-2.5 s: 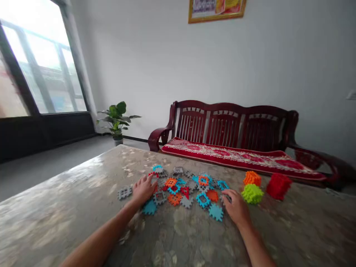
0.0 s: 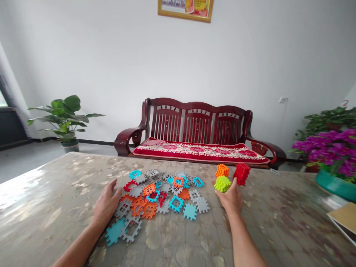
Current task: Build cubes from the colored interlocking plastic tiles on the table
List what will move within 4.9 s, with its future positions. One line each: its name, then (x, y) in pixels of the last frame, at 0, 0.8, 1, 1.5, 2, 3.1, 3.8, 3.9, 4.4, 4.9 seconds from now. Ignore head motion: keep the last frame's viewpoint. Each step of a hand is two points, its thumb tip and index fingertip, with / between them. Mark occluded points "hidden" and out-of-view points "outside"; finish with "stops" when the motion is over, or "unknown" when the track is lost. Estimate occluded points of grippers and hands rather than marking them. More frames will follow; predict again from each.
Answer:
lime green tile cube: (222, 184) (225, 185) (227, 184) (247, 187) (248, 185) (250, 188) stops
left hand: (119, 186)/(115, 180) (120, 186)/(116, 180) (120, 186)/(116, 180) (119, 185)/(115, 180) (118, 185)/(114, 179) (120, 187)/(118, 180) (122, 186)/(119, 179) (122, 186)/(119, 179) (123, 187)/(122, 180) (128, 186)/(126, 180)
right hand: (219, 189)/(236, 178) (222, 189)/(234, 181) (225, 190)/(238, 182) (243, 192)/(257, 187) (245, 191)/(257, 187) (247, 196)/(261, 198) (229, 207)/(239, 203) stops

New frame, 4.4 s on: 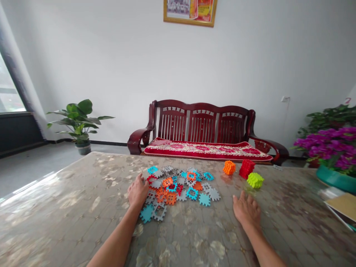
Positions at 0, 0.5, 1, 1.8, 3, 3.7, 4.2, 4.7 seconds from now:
blue open-frame tile: (208, 177) (208, 177) (208, 177) (208, 177) (208, 177) (208, 177) (208, 176) (216, 174)
left hand: (145, 181)/(142, 175) (149, 180)/(146, 175) (149, 180)/(146, 174) (148, 181)/(146, 175) (149, 180)/(148, 176) stops
right hand: (236, 197)/(244, 193) (237, 198)/(243, 194) (237, 199)/(243, 194) (236, 199)/(241, 195) (229, 194)/(228, 191) (211, 181)/(209, 177) (212, 181)/(209, 180) (218, 177)/(216, 180)

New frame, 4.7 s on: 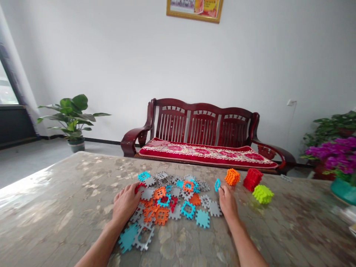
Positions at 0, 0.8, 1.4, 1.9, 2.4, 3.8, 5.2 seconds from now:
blue open-frame tile: (217, 185) (227, 191) (229, 192) (230, 193) (230, 193) (230, 193) hidden
blue open-frame tile: (189, 185) (189, 185) (189, 185) (189, 185) (192, 191) (212, 181) (230, 192)
right hand: (220, 188)/(217, 190) (227, 192)/(231, 187) (219, 191)/(218, 184) (200, 193)/(194, 184) (200, 195)/(196, 192) (215, 186)/(214, 183) (230, 194)/(233, 188)

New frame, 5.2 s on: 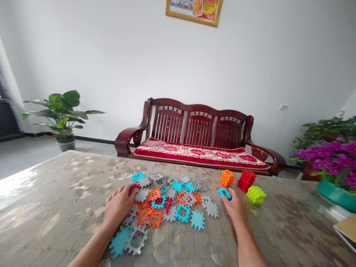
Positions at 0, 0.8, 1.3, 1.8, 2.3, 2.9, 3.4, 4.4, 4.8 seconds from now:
solid blue tile: (188, 188) (188, 188) (188, 188) (188, 188) (190, 187) (196, 181) (227, 191) stops
right hand: (225, 195)/(228, 189) (226, 196)/(229, 190) (207, 190)/(201, 183) (202, 190)/(199, 185) (193, 190)/(191, 181) (197, 185)/(199, 172) (229, 191)/(235, 183) (222, 190)/(227, 184) (190, 189)/(186, 182)

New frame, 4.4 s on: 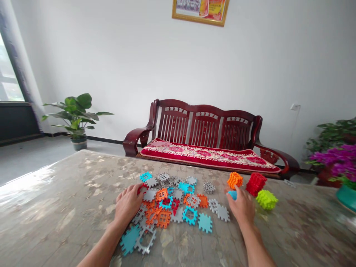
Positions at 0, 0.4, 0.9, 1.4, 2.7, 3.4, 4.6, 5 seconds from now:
solid blue tile: (185, 187) (185, 187) (184, 187) (213, 197) (234, 194) stops
blue open-frame tile: (191, 189) (191, 189) (191, 189) (191, 189) (191, 189) (191, 189) (188, 185) (195, 199)
right hand: (230, 193)/(234, 186) (196, 191)/(193, 183) (189, 188)/(185, 181) (216, 198)/(212, 192) (231, 195)/(239, 188) (232, 195)/(242, 189) (192, 190)/(190, 191) (203, 198)/(199, 197)

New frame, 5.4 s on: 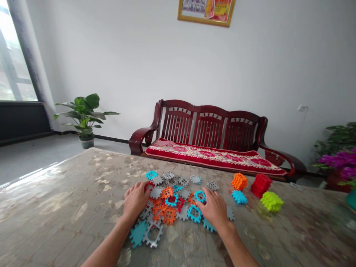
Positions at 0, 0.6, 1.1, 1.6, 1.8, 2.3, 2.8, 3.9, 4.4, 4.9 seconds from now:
blue open-frame tile: (200, 197) (236, 190) (239, 195) (239, 195) (239, 195) (240, 196) (240, 196) hidden hidden hidden
blue open-frame tile: (195, 214) (195, 214) (195, 214) (195, 214) (195, 214) (195, 214) (195, 211) (240, 194) stops
right hand: (200, 201)/(202, 190) (234, 192)/(237, 187) (238, 196)/(243, 192) (239, 198)/(248, 191) (238, 198)/(249, 191) (205, 206)/(205, 197) (201, 220)/(195, 205) (239, 197)/(247, 191) (224, 192)/(225, 185) (178, 204)/(175, 188)

